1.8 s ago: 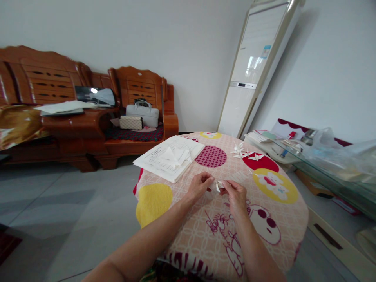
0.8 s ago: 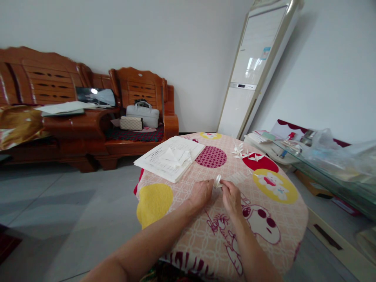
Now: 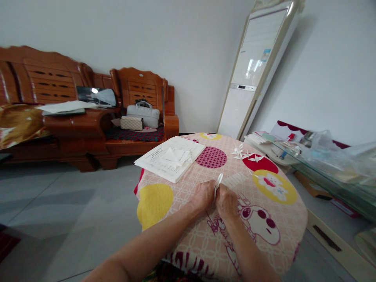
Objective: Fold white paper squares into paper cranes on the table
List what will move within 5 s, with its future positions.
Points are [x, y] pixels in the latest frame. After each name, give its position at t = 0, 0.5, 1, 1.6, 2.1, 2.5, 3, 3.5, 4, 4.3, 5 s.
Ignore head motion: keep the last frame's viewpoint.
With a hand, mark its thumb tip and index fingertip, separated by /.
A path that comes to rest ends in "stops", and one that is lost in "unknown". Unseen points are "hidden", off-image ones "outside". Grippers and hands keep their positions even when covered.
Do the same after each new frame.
white paper crane: [218, 183] [218, 183] [219, 183] [219, 183] [219, 183] [219, 183] [225, 179] [216, 187] [216, 182] [217, 183] [213, 191]
left hand: [211, 189]/[213, 188] [212, 188]/[215, 186] [212, 187]/[215, 186] [212, 188]/[216, 187] [212, 188]/[216, 187] [212, 187]/[216, 186] [220, 186]/[219, 178] [214, 181]/[214, 187] [213, 184]/[210, 187] [214, 185]/[211, 189] [215, 182]/[214, 185]
right hand: [220, 188]/[218, 191] [220, 187]/[218, 190] [221, 186]/[218, 189] [221, 186]/[218, 189] [221, 186]/[219, 189] [222, 186]/[219, 189] [227, 185]/[223, 189] [226, 185]/[217, 180] [225, 186]/[220, 180] [223, 184]/[219, 183] [218, 186]/[215, 187]

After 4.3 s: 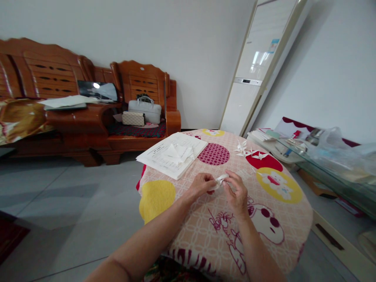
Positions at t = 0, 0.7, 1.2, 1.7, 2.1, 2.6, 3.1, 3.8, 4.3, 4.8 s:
white paper crane: [220, 181] [216, 189] [217, 188] [217, 188] [218, 188] [220, 187] [221, 185] [225, 187] [226, 185] [222, 186]
left hand: [217, 183]/[214, 186] [218, 180]/[217, 182] [215, 184]/[216, 184] [216, 185]/[216, 187] [217, 185]/[216, 188] [217, 185]/[218, 189] [218, 185]/[218, 189] [218, 175]/[219, 177] [223, 183]/[223, 182] [220, 181]/[219, 185]
right hand: [226, 182]/[222, 181] [222, 183]/[218, 185] [221, 184]/[216, 186] [219, 185]/[217, 186] [219, 185]/[218, 186] [219, 184]/[219, 186] [218, 182]/[220, 185] [225, 180]/[225, 182] [229, 179]/[228, 175] [225, 181]/[223, 178]

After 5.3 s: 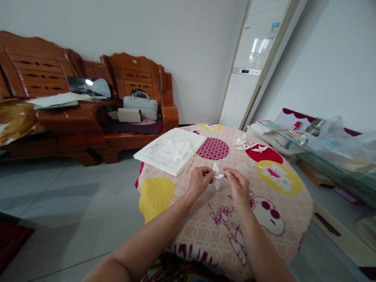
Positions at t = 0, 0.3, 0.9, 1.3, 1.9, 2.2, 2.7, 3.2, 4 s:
white paper crane: [218, 176] [217, 176] [217, 177] [217, 175] [216, 176] [218, 178] [216, 181] [216, 188] [213, 192]
left hand: [215, 173]/[215, 178] [212, 172]/[214, 176] [213, 174]/[214, 179] [213, 172]/[215, 177] [213, 173]/[215, 177] [216, 176]/[217, 181] [216, 179]/[216, 182] [219, 183]/[214, 188] [218, 187]/[214, 190]
right hand: [227, 173]/[224, 173] [224, 175]/[224, 181] [221, 176]/[222, 182] [224, 174]/[224, 183] [221, 177]/[222, 183] [221, 179]/[224, 184] [229, 173]/[226, 178] [222, 178]/[219, 184] [219, 185]/[219, 190]

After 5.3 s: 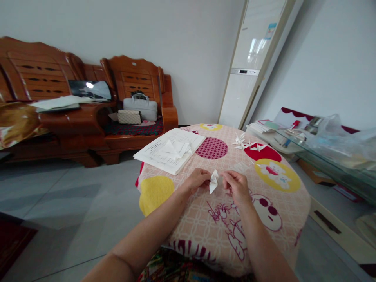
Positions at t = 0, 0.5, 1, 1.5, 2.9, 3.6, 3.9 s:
white paper crane: [214, 181] [212, 177] [212, 177] [213, 179] [253, 148] stops
right hand: [224, 173]/[221, 177] [224, 173]/[221, 177] [218, 178]/[217, 181] [218, 180]/[216, 183] [255, 152]/[253, 152] [232, 173]/[231, 176] [220, 188]/[221, 193]

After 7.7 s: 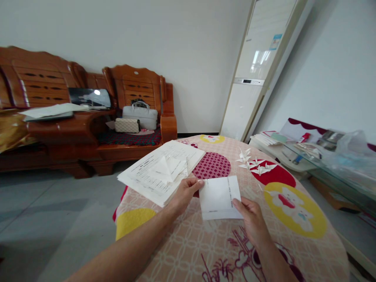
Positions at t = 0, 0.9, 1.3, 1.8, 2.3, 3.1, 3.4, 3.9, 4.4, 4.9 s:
white paper square with a line of print: [220, 197] [222, 217] [222, 218] stops
left hand: [204, 182]/[203, 191] [209, 212]/[212, 212] [210, 208]/[215, 196] [212, 210]/[215, 197] [212, 208]/[214, 198] [210, 206]/[213, 199] stops
right hand: [234, 201]/[227, 201] [231, 225]/[230, 227] [231, 223]/[226, 208] [233, 229]/[226, 216] [234, 234]/[226, 215] [234, 236]/[229, 211] [235, 239]/[228, 220] [235, 239]/[228, 221] [232, 240]/[227, 220] [232, 234]/[227, 221]

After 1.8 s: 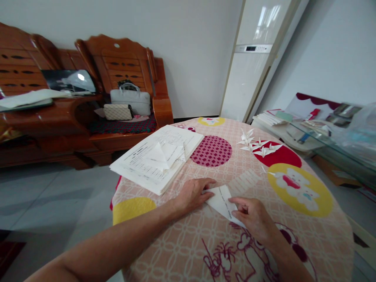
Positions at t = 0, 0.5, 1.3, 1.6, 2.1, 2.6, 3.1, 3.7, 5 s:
left hand: [211, 195]/[215, 182] [212, 193]/[213, 182] [209, 191]/[213, 184] [208, 192]/[212, 184] [208, 192]/[212, 184] [208, 191]/[212, 184] [208, 191]/[212, 184] [208, 191]/[211, 184] [215, 199]/[219, 200]
right hand: [234, 212]/[226, 200] [235, 217]/[226, 199] [235, 220]/[229, 195] [236, 223]/[228, 203] [236, 223]/[229, 204] [233, 223]/[228, 204] [233, 217]/[227, 205] stops

